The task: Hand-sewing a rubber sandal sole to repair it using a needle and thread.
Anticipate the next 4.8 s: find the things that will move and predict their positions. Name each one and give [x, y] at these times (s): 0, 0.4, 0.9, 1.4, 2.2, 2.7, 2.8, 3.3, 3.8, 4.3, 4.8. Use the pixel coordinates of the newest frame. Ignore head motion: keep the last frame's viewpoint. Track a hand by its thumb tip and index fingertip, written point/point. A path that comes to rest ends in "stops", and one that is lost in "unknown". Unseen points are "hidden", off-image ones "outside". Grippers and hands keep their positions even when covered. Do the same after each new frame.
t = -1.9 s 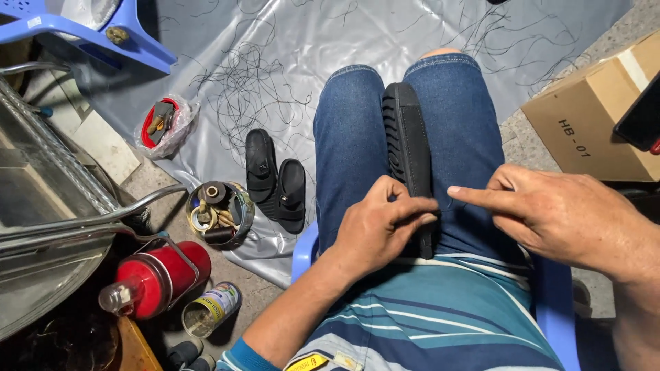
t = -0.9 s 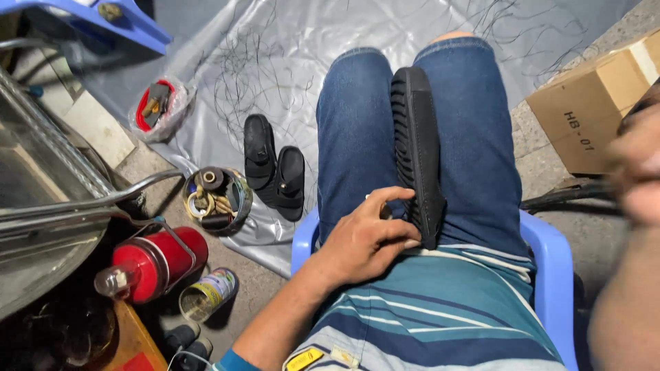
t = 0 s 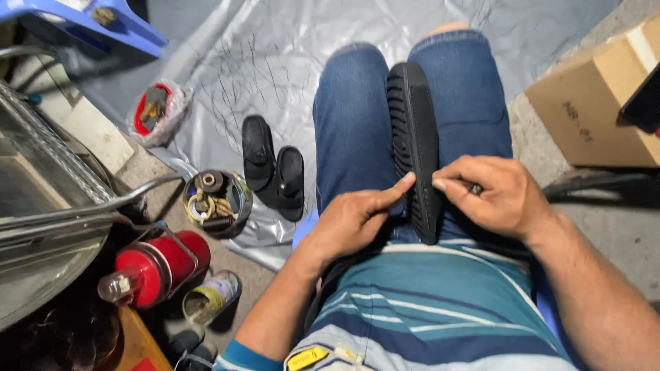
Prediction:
sewing awl needle: [462, 185] [433, 188] [430, 186] [426, 182] [428, 186] [471, 168] [462, 172] [449, 187] [471, 194] [495, 201] [471, 208]
black sewing thread: [454, 124] [459, 126] [458, 125] [458, 125] [404, 185] [452, 178] [451, 182] [432, 191] [463, 164] [452, 207] [437, 204]
left hand: [384, 215]/[411, 179] [308, 166]/[303, 158] [417, 212]/[407, 157] [420, 212]/[409, 158] [400, 197]/[400, 180] [422, 210]/[431, 165] [440, 213]/[440, 165] [416, 202]/[421, 194] [395, 222]/[417, 208] [402, 217]/[417, 210] [404, 219]/[416, 211]
right hand: [439, 187]/[437, 184] [473, 194]/[435, 184] [468, 193]/[431, 182] [444, 188]/[430, 181] [452, 200]/[430, 181] [527, 183]/[478, 158] [521, 190]/[470, 164] [450, 187]/[463, 192] [586, 103]/[564, 117] [483, 204]/[481, 207] [465, 222]/[444, 171]

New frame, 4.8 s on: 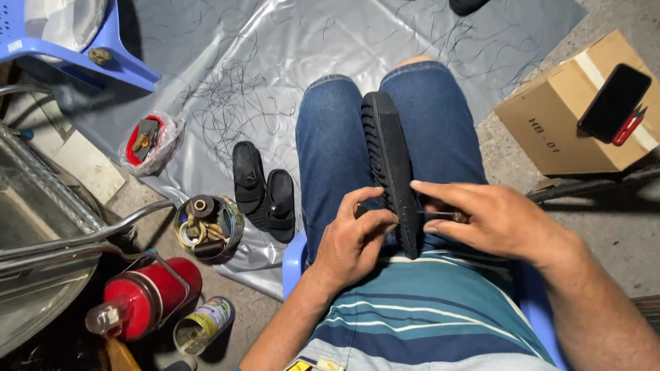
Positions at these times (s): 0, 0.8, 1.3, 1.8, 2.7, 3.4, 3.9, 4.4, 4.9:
sewing awl needle: [443, 214] [433, 196] [424, 192] [420, 192] [414, 192] [412, 194] stops
black sewing thread: [415, 213] [450, 158] [451, 152] hidden hidden hidden hidden hidden hidden
left hand: [383, 228]/[393, 219] [376, 227]/[380, 213] [402, 252]/[383, 198] [362, 220]/[377, 202] [381, 222]/[376, 176] [400, 223]/[387, 167] [406, 222]/[393, 169] [392, 218]/[386, 183] [383, 221]/[389, 215]
right hand: [439, 228]/[417, 181] [428, 196]/[426, 191] [410, 188]/[408, 183] [409, 193]/[408, 189] [447, 207]/[413, 182] [451, 196]/[411, 191] [443, 207]/[414, 190] [422, 200]/[410, 189] [430, 207]/[410, 190]

